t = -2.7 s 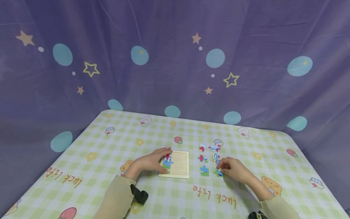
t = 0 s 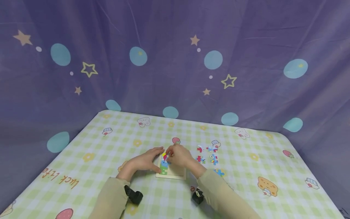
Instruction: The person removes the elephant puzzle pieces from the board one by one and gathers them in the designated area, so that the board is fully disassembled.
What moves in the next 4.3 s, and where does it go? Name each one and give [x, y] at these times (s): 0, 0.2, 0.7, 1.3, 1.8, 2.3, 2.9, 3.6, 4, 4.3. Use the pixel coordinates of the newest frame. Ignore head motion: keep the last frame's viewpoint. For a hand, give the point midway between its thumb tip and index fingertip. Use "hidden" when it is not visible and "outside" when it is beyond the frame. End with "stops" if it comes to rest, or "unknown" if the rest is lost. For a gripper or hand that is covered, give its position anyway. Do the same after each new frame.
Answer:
yellow and red puzzle piece: [165, 156] [165, 156] [165, 156] [165, 156] [165, 155] [166, 155] [166, 155] [172, 153] [175, 152] [177, 151]
right hand: [162, 157] [162, 157] [161, 157] [161, 157] [161, 156] [161, 155] [161, 153] [167, 151] [171, 150] [172, 149]

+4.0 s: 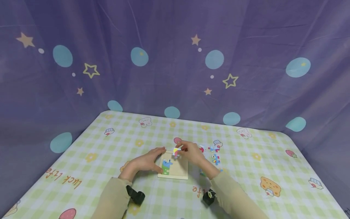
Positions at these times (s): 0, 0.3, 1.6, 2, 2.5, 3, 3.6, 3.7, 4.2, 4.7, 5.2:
yellow and red puzzle piece: [177, 152] [179, 151] [196, 149] [202, 148] [211, 148] [216, 148] [221, 147] [222, 147] [224, 148] stops
right hand: [173, 150] [174, 149] [191, 146] [198, 145] [207, 145] [212, 144] [219, 144] [219, 144] [221, 146] stops

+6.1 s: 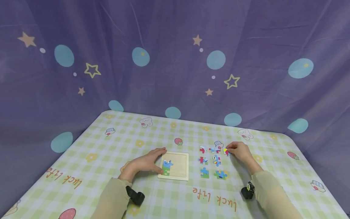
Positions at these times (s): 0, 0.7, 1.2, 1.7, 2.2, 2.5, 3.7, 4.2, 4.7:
right hand: [223, 149] [220, 145] [208, 146] [197, 150] [185, 153] [178, 155] [165, 164] stops

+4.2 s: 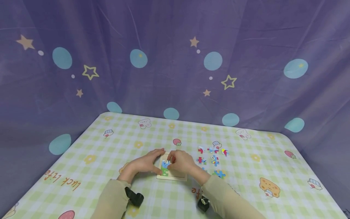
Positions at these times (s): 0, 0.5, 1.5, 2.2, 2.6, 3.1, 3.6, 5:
light blue puzzle piece: [166, 164] [166, 164] [168, 163] [183, 160] [195, 158] [207, 158] [219, 159] [227, 161]
right hand: [164, 165] [164, 164] [166, 162] [181, 159] [193, 158] [207, 156] [219, 157] [225, 160]

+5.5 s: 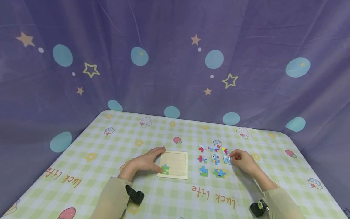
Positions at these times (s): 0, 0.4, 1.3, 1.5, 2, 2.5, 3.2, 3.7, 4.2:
right hand: [226, 159] [226, 159] [225, 159] [225, 159] [225, 159] [224, 157] [202, 154] [185, 158] [175, 162]

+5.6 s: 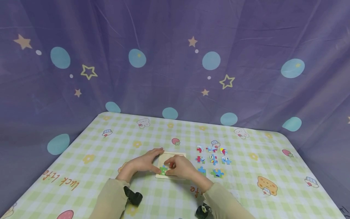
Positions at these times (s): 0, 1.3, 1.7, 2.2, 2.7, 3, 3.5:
green corner puzzle piece: [164, 170] [163, 170] [163, 169] [163, 169] [167, 168] [173, 166] [182, 164]
right hand: [161, 169] [161, 169] [161, 167] [160, 166] [164, 163] [170, 161] [180, 159]

